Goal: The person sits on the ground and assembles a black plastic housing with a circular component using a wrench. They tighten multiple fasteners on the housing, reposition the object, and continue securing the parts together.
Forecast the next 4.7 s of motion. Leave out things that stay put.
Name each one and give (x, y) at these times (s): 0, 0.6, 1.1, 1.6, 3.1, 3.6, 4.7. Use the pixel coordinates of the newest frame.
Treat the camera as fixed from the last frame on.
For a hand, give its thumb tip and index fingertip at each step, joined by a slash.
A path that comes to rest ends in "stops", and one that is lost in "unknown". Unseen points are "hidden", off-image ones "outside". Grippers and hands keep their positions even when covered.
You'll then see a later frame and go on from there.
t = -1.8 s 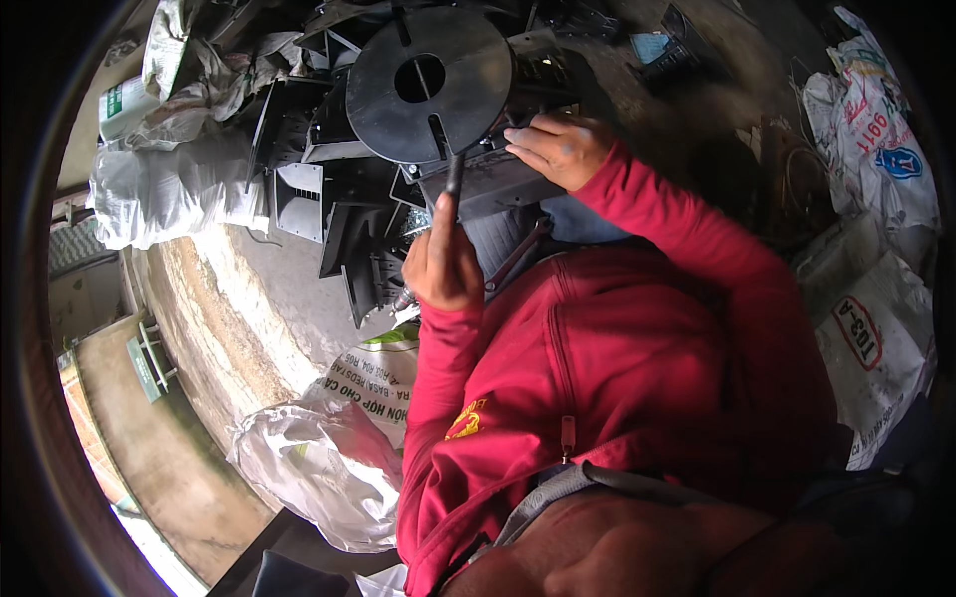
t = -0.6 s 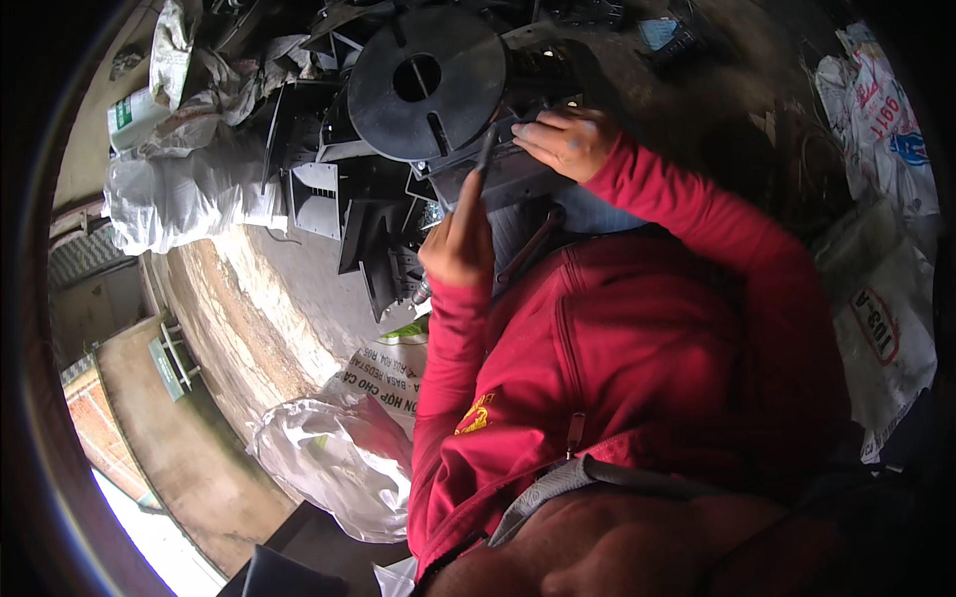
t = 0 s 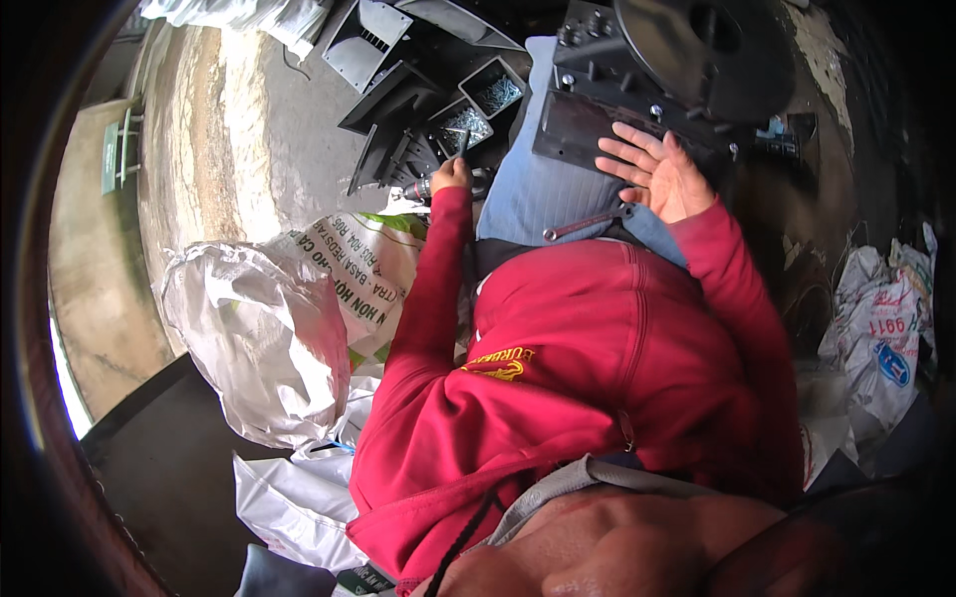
black plastic horn housing with round disc: (650, 90) (656, 93) (638, 123) (608, 87) (564, 89) (571, 106) (616, 120)
cordless drill: (423, 190) (423, 190) (443, 179) (401, 128) (387, 96) (395, 84) (408, 19)
left hand: (458, 157)/(457, 160) (498, 220)/(469, 218) (462, 193)/(461, 191) (354, 163)/(374, 142) (393, 117)/(414, 103) (405, 133)/(426, 113) (416, 32)/outside
right hand: (670, 131)/(615, 131) (648, 101)/(581, 104) (587, 111)/(557, 112) (584, 97)/(542, 93) (556, 92)/(511, 93) (552, 92)/(511, 97) (581, 46)/(552, 43)

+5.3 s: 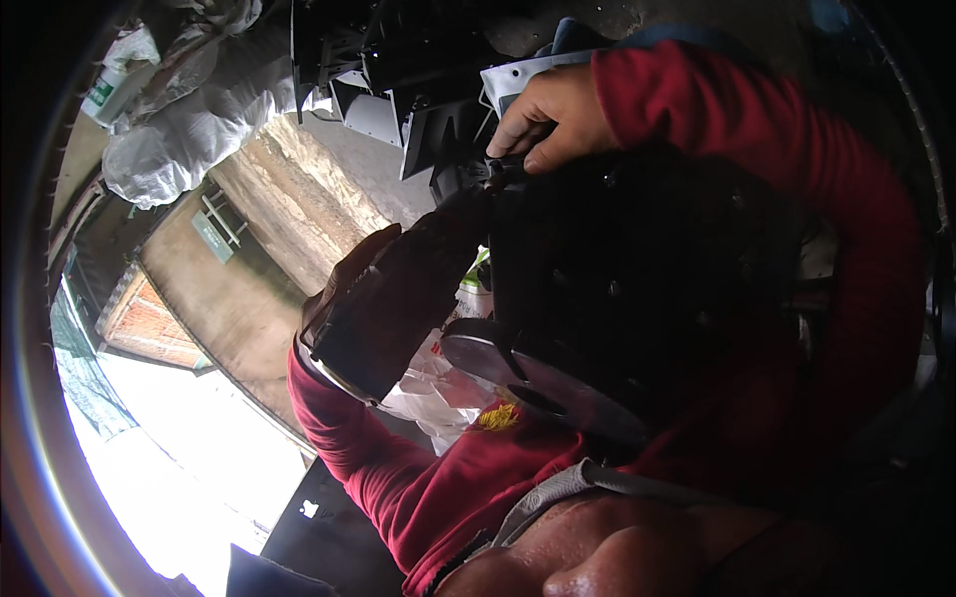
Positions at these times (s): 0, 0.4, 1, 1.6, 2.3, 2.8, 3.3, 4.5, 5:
black plastic horn housing with round disc: (605, 246) (598, 255) (573, 234) (647, 190) (674, 171) (662, 169) (657, 167) (582, 211) (584, 210)
cordless drill: (396, 298) (392, 291) (363, 256) (389, 217) (455, 226) (488, 232) (478, 217) (556, 367) (592, 377)
left hand: (399, 320)/(382, 280) (404, 317)/(392, 276) (403, 299)/(392, 254) (250, 240)/(226, 183) (334, 261)/(325, 196) (442, 248)/(454, 198) (400, 264)/(405, 212) (551, 366)/(586, 350) (582, 358)/(622, 338)
right hand: (527, 172)/(499, 160) (533, 172)/(488, 154) (514, 167)/(464, 145) (709, 158)/(693, 134) (704, 153)/(701, 135) (697, 155)/(688, 133) (688, 151)/(669, 119) (640, 207)/(656, 196) (642, 212)/(649, 194)

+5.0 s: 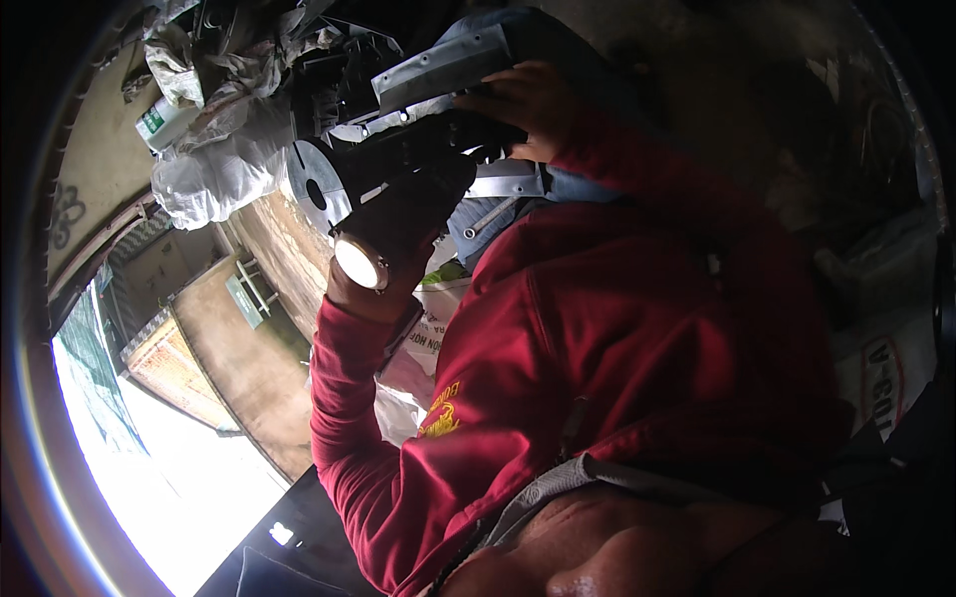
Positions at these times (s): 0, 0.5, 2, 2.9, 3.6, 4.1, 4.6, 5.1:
black plastic horn housing with round disc: (426, 137) (425, 136) (444, 95) (446, 124) (482, 136) (498, 111) (490, 116) (477, 121)
cordless drill: (400, 224) (405, 231) (488, 205) (436, 228) stops
silver combination wrench: (490, 216) (490, 216) (490, 216) (529, 219) (418, 188) (409, 199) (398, 215) (381, 239)
left hand: (422, 241)/(438, 200) (427, 231)/(433, 196) (462, 216)/(477, 209) (525, 225)/(531, 214) (427, 181)/(430, 180) (478, 166)/(481, 167) (482, 164)/(485, 168) (420, 211)/(416, 202)
right hand: (501, 146)/(456, 102) (499, 142)/(459, 103) (452, 88)/(437, 60) (491, 144)/(466, 160) (496, 144)/(457, 124) (527, 140)/(505, 106) (520, 143)/(496, 110) (471, 174)/(464, 185)

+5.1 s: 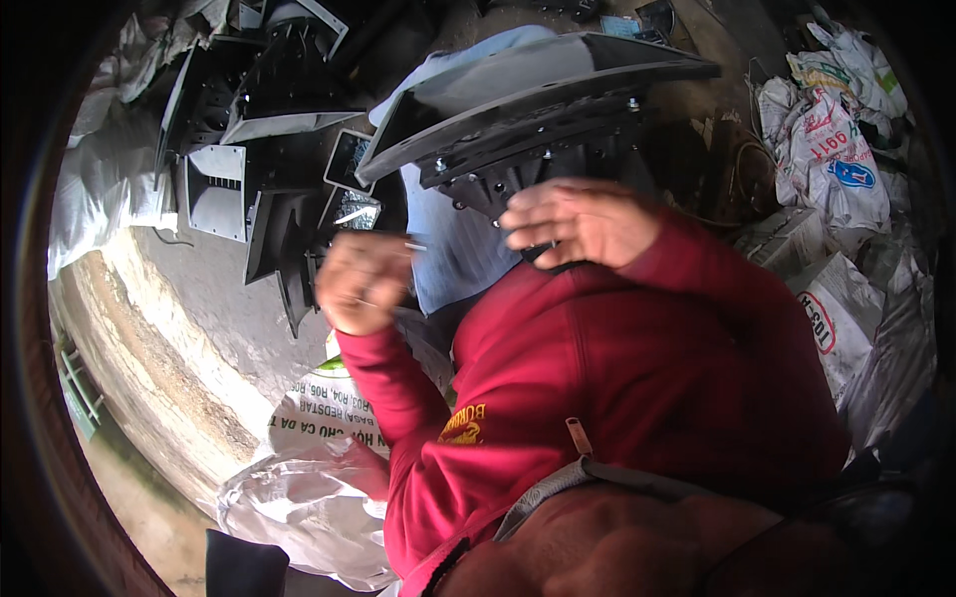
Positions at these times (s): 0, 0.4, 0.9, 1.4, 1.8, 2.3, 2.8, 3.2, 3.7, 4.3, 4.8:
silver combination wrench: (366, 284) (535, 227) (556, 153) (567, 190) (574, 224) (566, 234) (562, 238) (566, 242) (569, 246) (565, 245) (555, 248)
small silver bolt: (415, 246) hidden hidden hidden hidden hidden hidden hidden hidden hidden (536, 152)
left hand: (402, 247)/(401, 231) (519, 206)/(523, 184) (513, 159)/(497, 132) (510, 179)/(515, 133) (513, 213)/(521, 138) (522, 213)/(528, 146) (528, 210)/(521, 151) (541, 214)/(527, 155) (543, 213)/(532, 147) (539, 212)/(527, 148) (535, 221)/(518, 161)
right hand: (561, 188)/(519, 204) (579, 182)/(550, 181) (573, 167)/(573, 135) (573, 160)/(568, 147) (561, 173)/(552, 137) (565, 177)/(559, 142) (566, 179)/(559, 145) (567, 177)/(561, 142) (567, 175)/(566, 145) (565, 178)/(562, 144) (561, 180)/(557, 142)

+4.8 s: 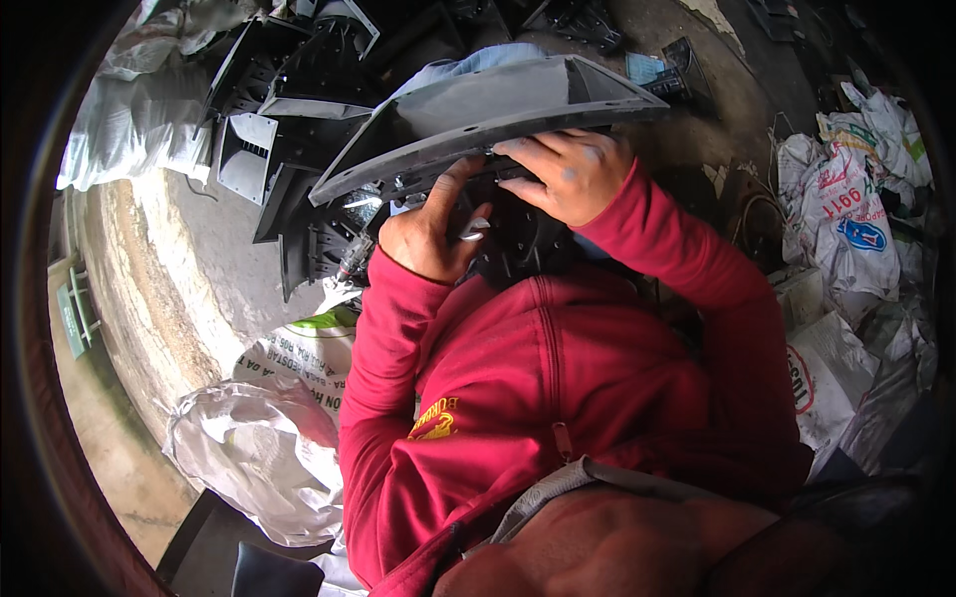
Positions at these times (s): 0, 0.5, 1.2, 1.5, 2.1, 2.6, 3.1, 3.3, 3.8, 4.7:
silver combination wrench: (472, 230) (477, 230) (473, 231) (461, 215) (445, 212) (476, 207) (466, 195) (455, 202) (468, 209) (467, 220)
left hand: (483, 216)/(470, 158) (480, 207)/(476, 152) (464, 201)/(467, 153) (472, 205)/(461, 149) (460, 196)/(445, 155) (485, 189)/(472, 151) (488, 189)/(476, 152) (488, 196)/(476, 154) (500, 206)/(475, 155) (505, 209)/(478, 153)

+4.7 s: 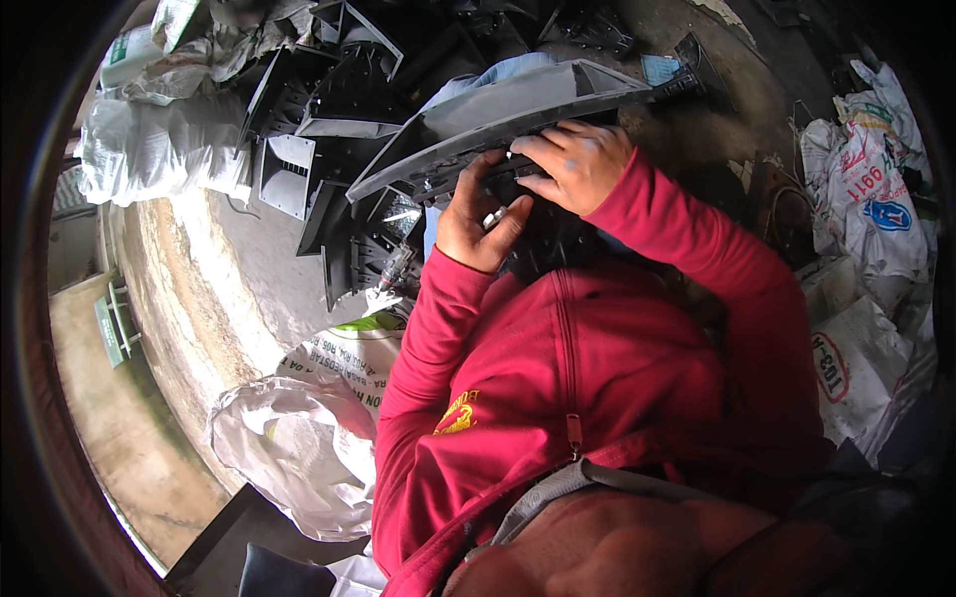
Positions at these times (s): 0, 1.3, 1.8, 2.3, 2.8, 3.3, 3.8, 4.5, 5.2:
silver combination wrench: (493, 218) (502, 224) (501, 228) (498, 218) (499, 213) (489, 211) (457, 302) (460, 318) (438, 282)
left hand: (527, 206)/(499, 157) (517, 205)/(486, 154) (517, 214)/(488, 163) (515, 211)/(490, 161) (503, 207)/(486, 163) (510, 212)/(494, 165) (463, 299)/(456, 268) (451, 278)/(468, 277) (450, 267)/(464, 253)

